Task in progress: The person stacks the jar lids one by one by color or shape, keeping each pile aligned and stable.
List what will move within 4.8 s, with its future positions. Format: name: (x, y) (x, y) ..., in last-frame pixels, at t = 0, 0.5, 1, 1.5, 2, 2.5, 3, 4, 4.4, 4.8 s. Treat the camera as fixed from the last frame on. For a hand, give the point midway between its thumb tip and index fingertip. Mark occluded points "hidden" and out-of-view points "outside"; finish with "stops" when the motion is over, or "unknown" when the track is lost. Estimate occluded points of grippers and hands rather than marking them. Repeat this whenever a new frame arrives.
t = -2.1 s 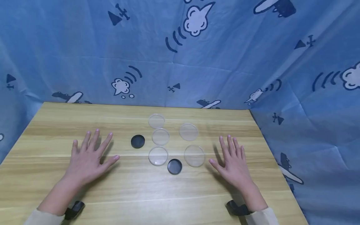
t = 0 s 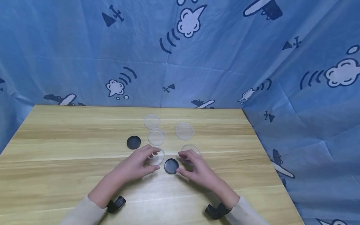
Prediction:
black jar lid: (172, 166) (172, 166) (171, 166) (171, 166) (172, 166) (171, 168) (162, 169) (134, 167) (129, 167) (130, 168)
left hand: (166, 159) (175, 164) (176, 165) (177, 164) (177, 165) (178, 166) (168, 166) (140, 166) (136, 166) (137, 166)
right hand: (184, 162) (180, 165) (178, 166) (178, 165) (178, 166) (177, 168) (168, 169) (141, 167) (136, 167) (137, 168)

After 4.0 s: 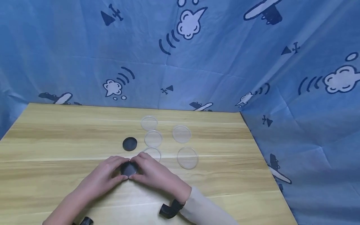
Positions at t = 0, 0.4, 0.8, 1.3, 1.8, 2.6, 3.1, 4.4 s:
black jar lid: (129, 144) (129, 144) (129, 144) (129, 144) (129, 144) (130, 144) (130, 144) (122, 162)
left hand: (136, 168) (132, 168) (132, 168) (132, 167) (130, 146) (136, 144) (136, 144) (128, 162)

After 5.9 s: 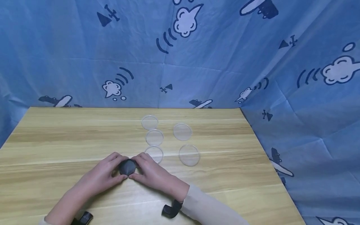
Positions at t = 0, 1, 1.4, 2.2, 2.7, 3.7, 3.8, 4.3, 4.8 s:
clear plastic lid: (154, 154) (154, 154) (154, 154) (153, 156) (152, 156) (154, 161) (154, 162) stops
right hand: (136, 169) (136, 168) (136, 167) (159, 152) (160, 154) (161, 160) (161, 161) stops

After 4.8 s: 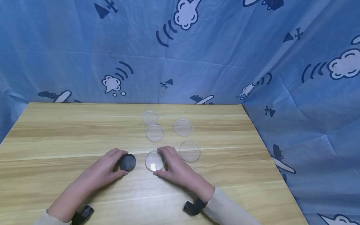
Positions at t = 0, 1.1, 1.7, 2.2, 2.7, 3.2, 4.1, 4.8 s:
right hand: (162, 160) (162, 158) (169, 139) (167, 133) (164, 133) (162, 133) (162, 134) (164, 135)

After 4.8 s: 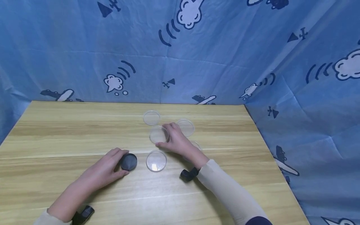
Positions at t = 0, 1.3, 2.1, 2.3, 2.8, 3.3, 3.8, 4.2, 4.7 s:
clear plastic lid: (159, 136) (156, 151) (156, 158) stops
right hand: (166, 135) (163, 150) (163, 159) stops

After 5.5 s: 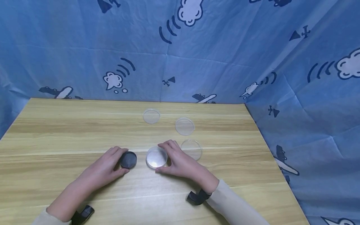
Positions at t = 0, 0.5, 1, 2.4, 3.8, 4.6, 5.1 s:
clear plastic lid: (151, 116) (151, 116) (151, 116) (151, 116) (153, 117) (160, 122) (159, 127)

